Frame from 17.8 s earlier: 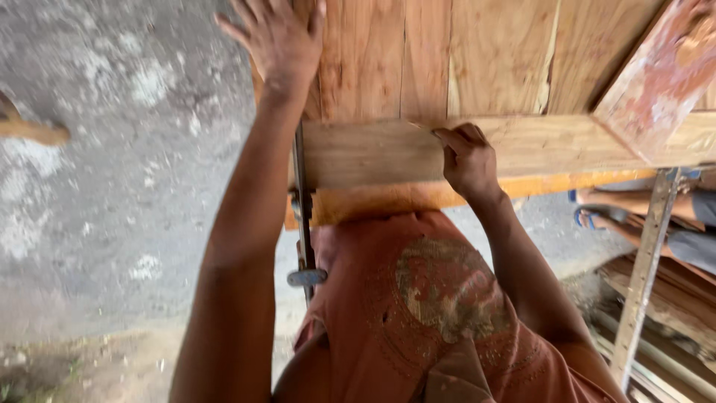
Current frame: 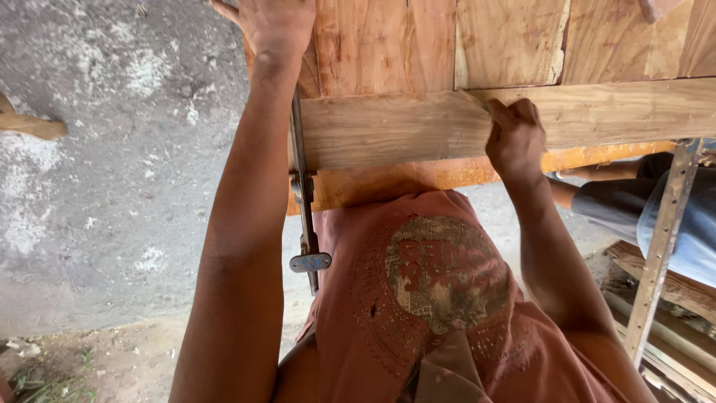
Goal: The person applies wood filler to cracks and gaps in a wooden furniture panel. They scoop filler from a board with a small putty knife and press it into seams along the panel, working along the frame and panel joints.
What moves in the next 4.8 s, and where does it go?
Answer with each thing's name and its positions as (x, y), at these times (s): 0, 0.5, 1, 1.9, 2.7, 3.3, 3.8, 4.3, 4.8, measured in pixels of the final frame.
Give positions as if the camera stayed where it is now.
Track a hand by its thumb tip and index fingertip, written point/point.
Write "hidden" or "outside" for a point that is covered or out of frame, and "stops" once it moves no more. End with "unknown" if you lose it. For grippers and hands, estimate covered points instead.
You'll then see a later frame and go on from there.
small putty knife: (479, 103) (440, 106) (412, 119) (563, 94) outside (562, 49) (481, 86) (476, 82) (459, 19)
right hand: (493, 110)/(476, 101) (470, 116)/(453, 105) (445, 141)/(440, 137) (569, 119)/(570, 100) outside (588, 60)/(578, 46) (502, 98)/(492, 85) (495, 96)/(486, 83) (478, 44)/(464, 25)

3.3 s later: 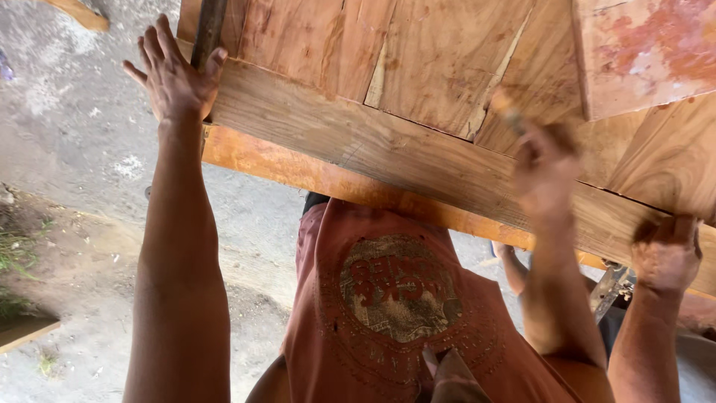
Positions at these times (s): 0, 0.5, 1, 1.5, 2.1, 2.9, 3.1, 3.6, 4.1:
small putty knife: (514, 119) (420, 121) (416, 115) (430, 51) (434, 51) (424, 64) (405, 97) (420, 84) (402, 104)
left hand: (228, 49)/(157, 13) (236, 55)/(176, 15) (244, 47)/outside (255, 28)/outside (255, 30)/outside (251, 29)/outside (253, 29)/outside (252, 28)/outside (251, 29)/outside
right hand: (536, 140)/(528, 121) (437, 142)/(428, 124) (430, 136)/(423, 119) (441, 83)/(433, 59) (457, 81)/(445, 57) (447, 89)/(426, 77) (432, 110)/(414, 98) (441, 105)/(424, 97) (404, 132)/(405, 113)

